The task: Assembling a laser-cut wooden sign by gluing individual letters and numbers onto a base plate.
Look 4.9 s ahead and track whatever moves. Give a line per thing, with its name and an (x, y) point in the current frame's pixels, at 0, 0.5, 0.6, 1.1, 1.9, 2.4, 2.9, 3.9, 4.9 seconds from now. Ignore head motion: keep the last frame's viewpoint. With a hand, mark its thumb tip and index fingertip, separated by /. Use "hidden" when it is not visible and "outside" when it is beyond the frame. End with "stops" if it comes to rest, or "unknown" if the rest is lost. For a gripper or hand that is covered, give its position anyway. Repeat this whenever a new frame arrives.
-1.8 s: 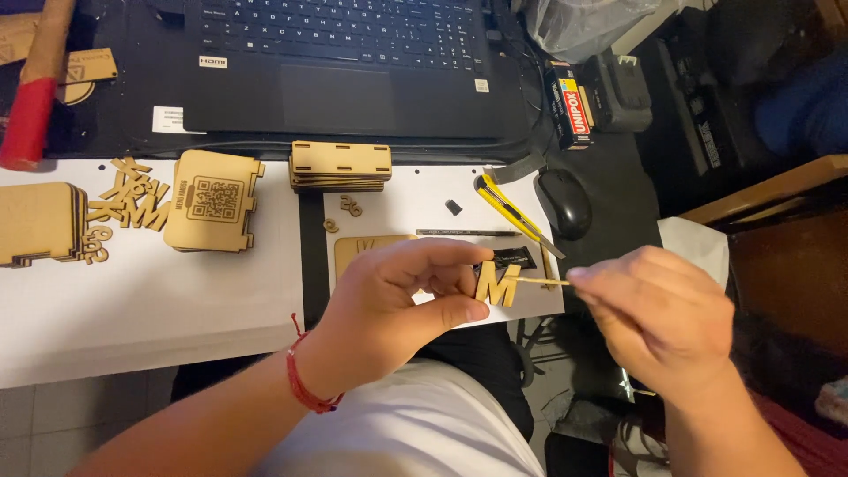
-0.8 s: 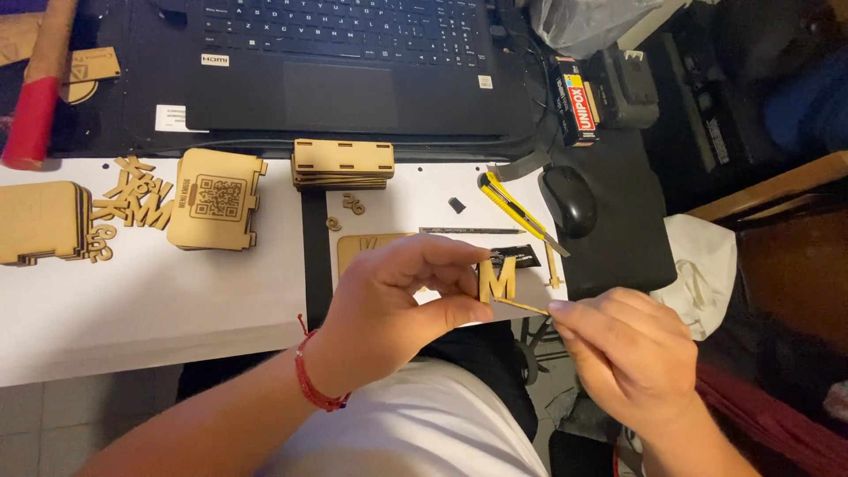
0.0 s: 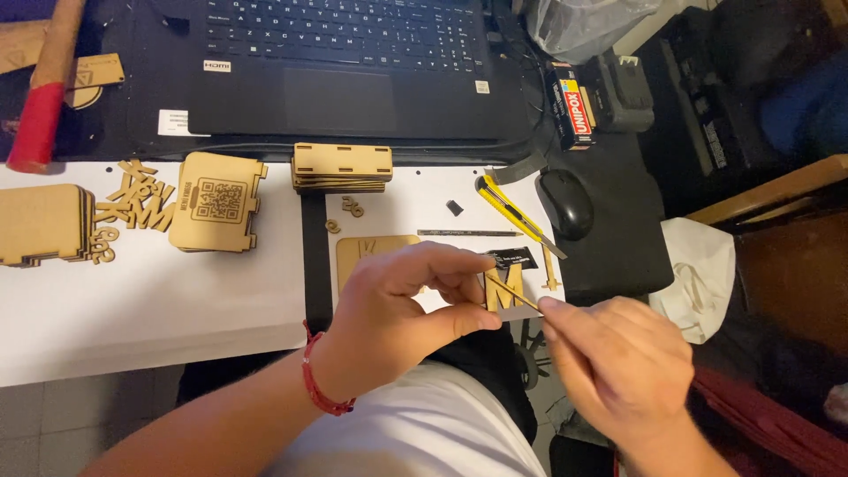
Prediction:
wooden letter M: (504, 288) (497, 279) (497, 279) (495, 285) (440, 240) (405, 228) (394, 220) (389, 217) (378, 222)
thin wooden applicator stick: (517, 294) (514, 304) (511, 311) (587, 295) (479, 293) (485, 271) (485, 265) (480, 266) (488, 265)
left hand: (496, 322)/(492, 269) (490, 314)/(488, 263) (490, 314)/(485, 264) (486, 317)/(482, 266) (432, 267)/(425, 218) (402, 255)/(389, 205) (390, 245)/(378, 198) (385, 241)/(374, 194) (372, 246)/(362, 202)
right hand: (548, 320)/(548, 304) (537, 334)/(539, 314) (537, 338)/(538, 319) (585, 321)/(568, 315) (494, 318)/(497, 321) (498, 281)/(498, 286) (501, 277)/(502, 281) (496, 274)/(497, 281) (507, 273)/(509, 274)

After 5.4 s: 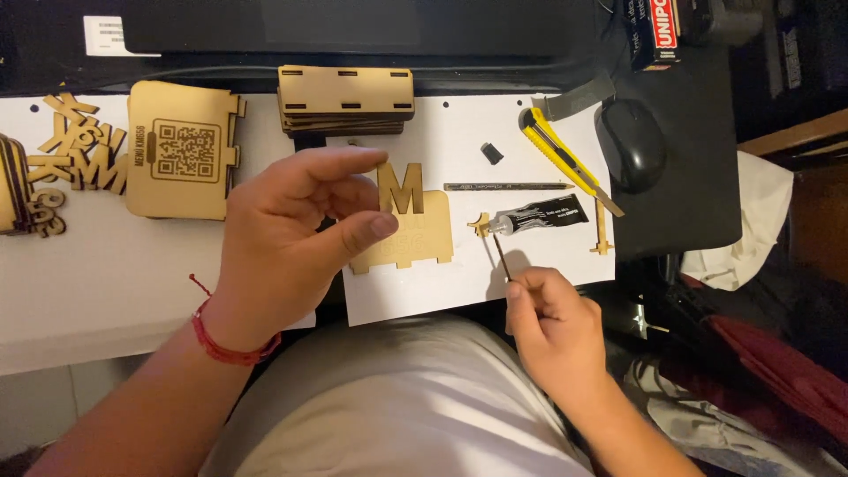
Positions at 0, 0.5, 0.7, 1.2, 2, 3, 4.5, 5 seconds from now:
wooden letter M: (401, 188) (395, 188) (395, 187) (397, 188) (399, 195) (479, 265) (514, 317) (520, 329)
thin wooden applicator stick: (502, 258) (494, 251) (491, 251) (489, 253) (484, 279) (517, 294) (543, 321) (543, 317)
left hand: (393, 220)/(378, 160) (388, 220)/(373, 160) (388, 219)/(373, 158) (391, 221)/(375, 160) (392, 227)/(376, 167) (468, 302)/(457, 240) (495, 352)/(510, 286) (499, 358)/(517, 297)
right hand: (516, 291)/(517, 298) (505, 280)/(501, 289) (503, 278)/(497, 289) (504, 279)/(496, 293) (502, 302)/(494, 315) (548, 332)/(541, 323) (594, 343)/(586, 323) (621, 361)/(592, 326)

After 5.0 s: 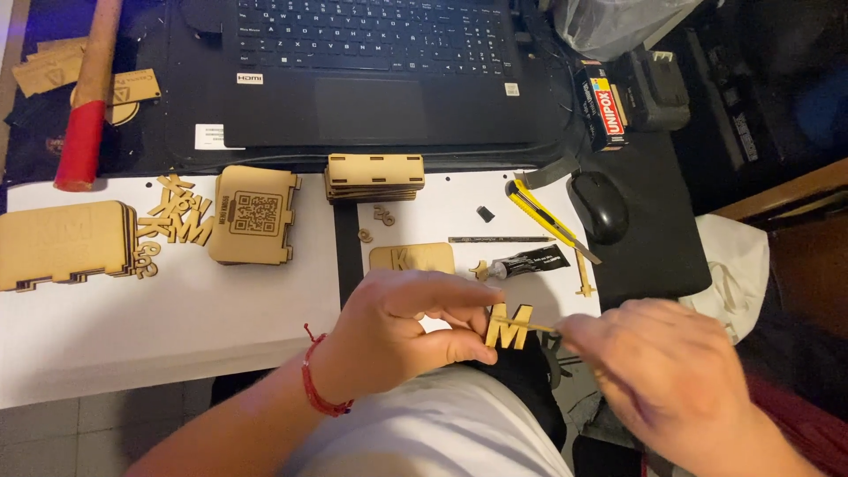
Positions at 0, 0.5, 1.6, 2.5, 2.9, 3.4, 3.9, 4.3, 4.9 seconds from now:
wooden letter M: (509, 326) (508, 326) (514, 340) (515, 343) (514, 334) (518, 329) (508, 318) (503, 310) (503, 319)
thin wooden applicator stick: (529, 325) (531, 335) (541, 321) (538, 334) (535, 322) (534, 330) (587, 308) (530, 347) (532, 328)
left hand: (496, 356)/(503, 296) (495, 353)/(503, 293) (497, 365)/(512, 307) (498, 363)/(515, 312) (501, 359)/(512, 302) (505, 359)/(511, 302) (494, 350)/(500, 294) (489, 343)/(494, 285) (491, 352)/(499, 294)
right hand: (590, 354)/(566, 330) (596, 342)/(565, 334) (599, 333)/(583, 313) (580, 340)/(579, 330) (581, 335)/(579, 323) (580, 347)/(574, 334) (640, 327)/(631, 321) (560, 358)/(551, 350) (566, 341)/(553, 335)

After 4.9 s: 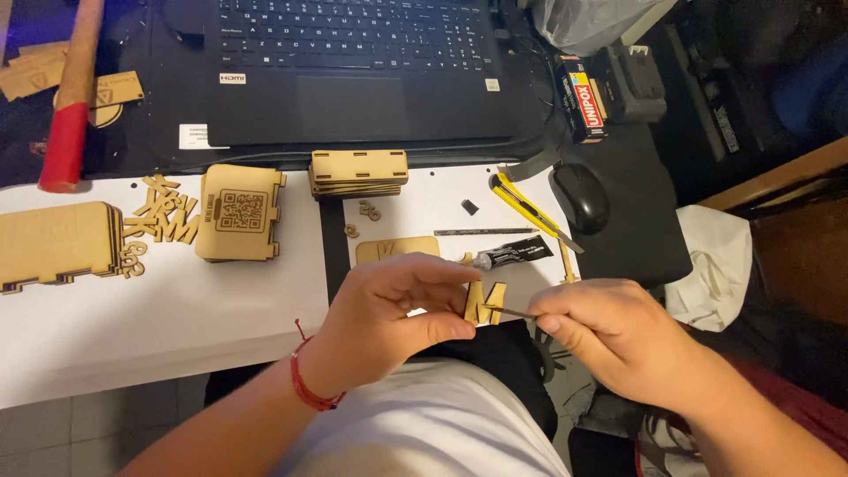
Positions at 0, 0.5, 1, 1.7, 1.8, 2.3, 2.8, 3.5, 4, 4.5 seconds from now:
thin wooden applicator stick: (513, 313) (540, 317) (509, 305) (538, 307) (550, 308) (525, 334) (531, 338) (526, 332) (528, 329) (512, 324)
left hand: (473, 336)/(479, 280) (470, 338)/(476, 281) (471, 345)/(477, 283) (468, 340)/(473, 282) (471, 343)/(477, 285) (475, 342)/(474, 284) (473, 339)/(467, 284) (476, 337)/(462, 283) (478, 339)/(468, 283) (485, 341)/(470, 287)
right hand: (545, 323)/(533, 319) (562, 323)/(557, 318) (529, 312)/(533, 307) (560, 314)/(561, 307) (574, 319)/(563, 309) (561, 340)/(548, 330) (568, 348)/(555, 337) (553, 355)/(553, 340) (555, 351)/(558, 337) (537, 346)/(537, 332)

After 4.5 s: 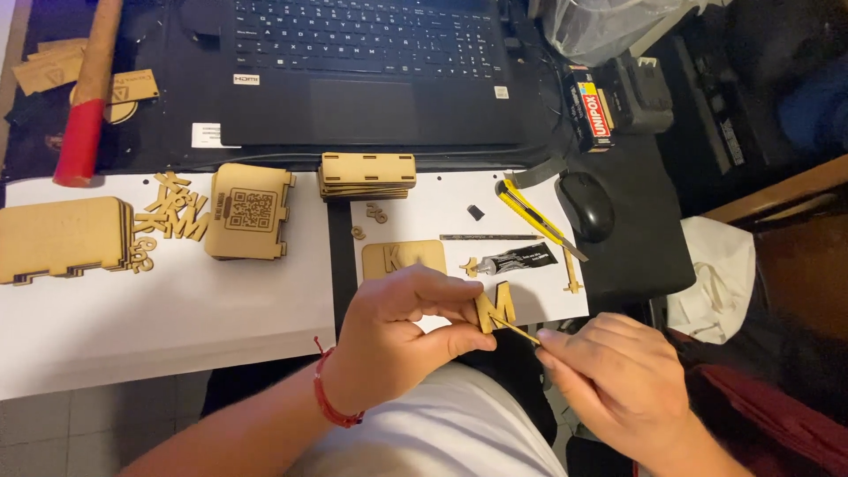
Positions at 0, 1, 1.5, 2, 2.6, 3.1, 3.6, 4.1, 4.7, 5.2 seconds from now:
wooden letter M: (494, 307) (490, 307) (464, 284) (347, 263) hidden hidden (423, 257) (418, 256) (418, 250) (413, 241)
thin wooden applicator stick: (518, 330) (517, 341) (553, 347) (534, 328) (503, 345) (502, 344) (504, 347) (502, 346) (466, 330) (430, 305)
left hand: (490, 346)/(478, 292) (488, 341)/(466, 293) (459, 312)/(457, 278) (346, 289)/(335, 262) (396, 265)/(397, 261) (407, 268)/(409, 256) (416, 267)/(407, 255) (421, 274)/(423, 239) (388, 260)/(388, 258) (385, 244)/(404, 241)
right hand: (542, 352)/(543, 338) (534, 368)/(532, 355) (572, 376)/(573, 357) (549, 348)/(545, 338) (524, 360)/(517, 354) (522, 359)/(514, 352) (526, 361)/(516, 354) (522, 360)/(514, 355) (484, 330)/(472, 334) (451, 306)/(443, 309)

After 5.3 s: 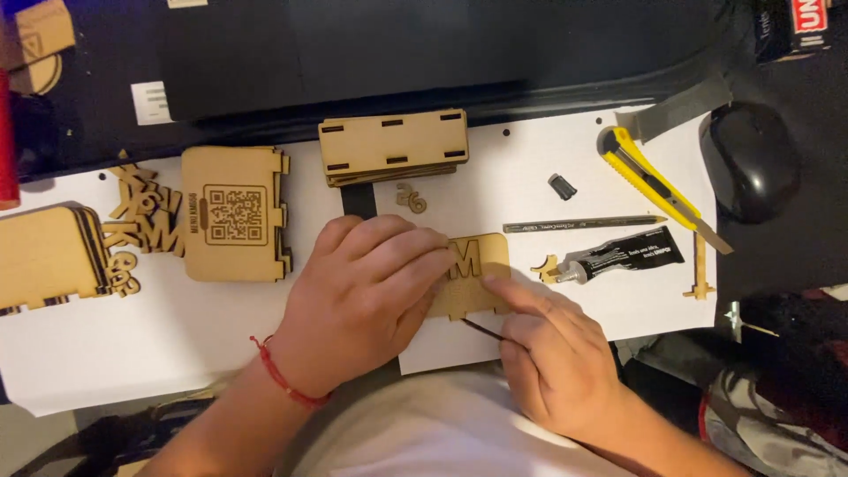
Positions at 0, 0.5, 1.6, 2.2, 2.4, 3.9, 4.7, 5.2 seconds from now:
right hand: (517, 336)/(506, 336) (506, 326)/(504, 329) (507, 325)/(502, 331) (506, 325)/(498, 330) (506, 329)/(506, 338) (510, 322)/(501, 338) (507, 322)/(505, 336) (519, 326)/(511, 342)

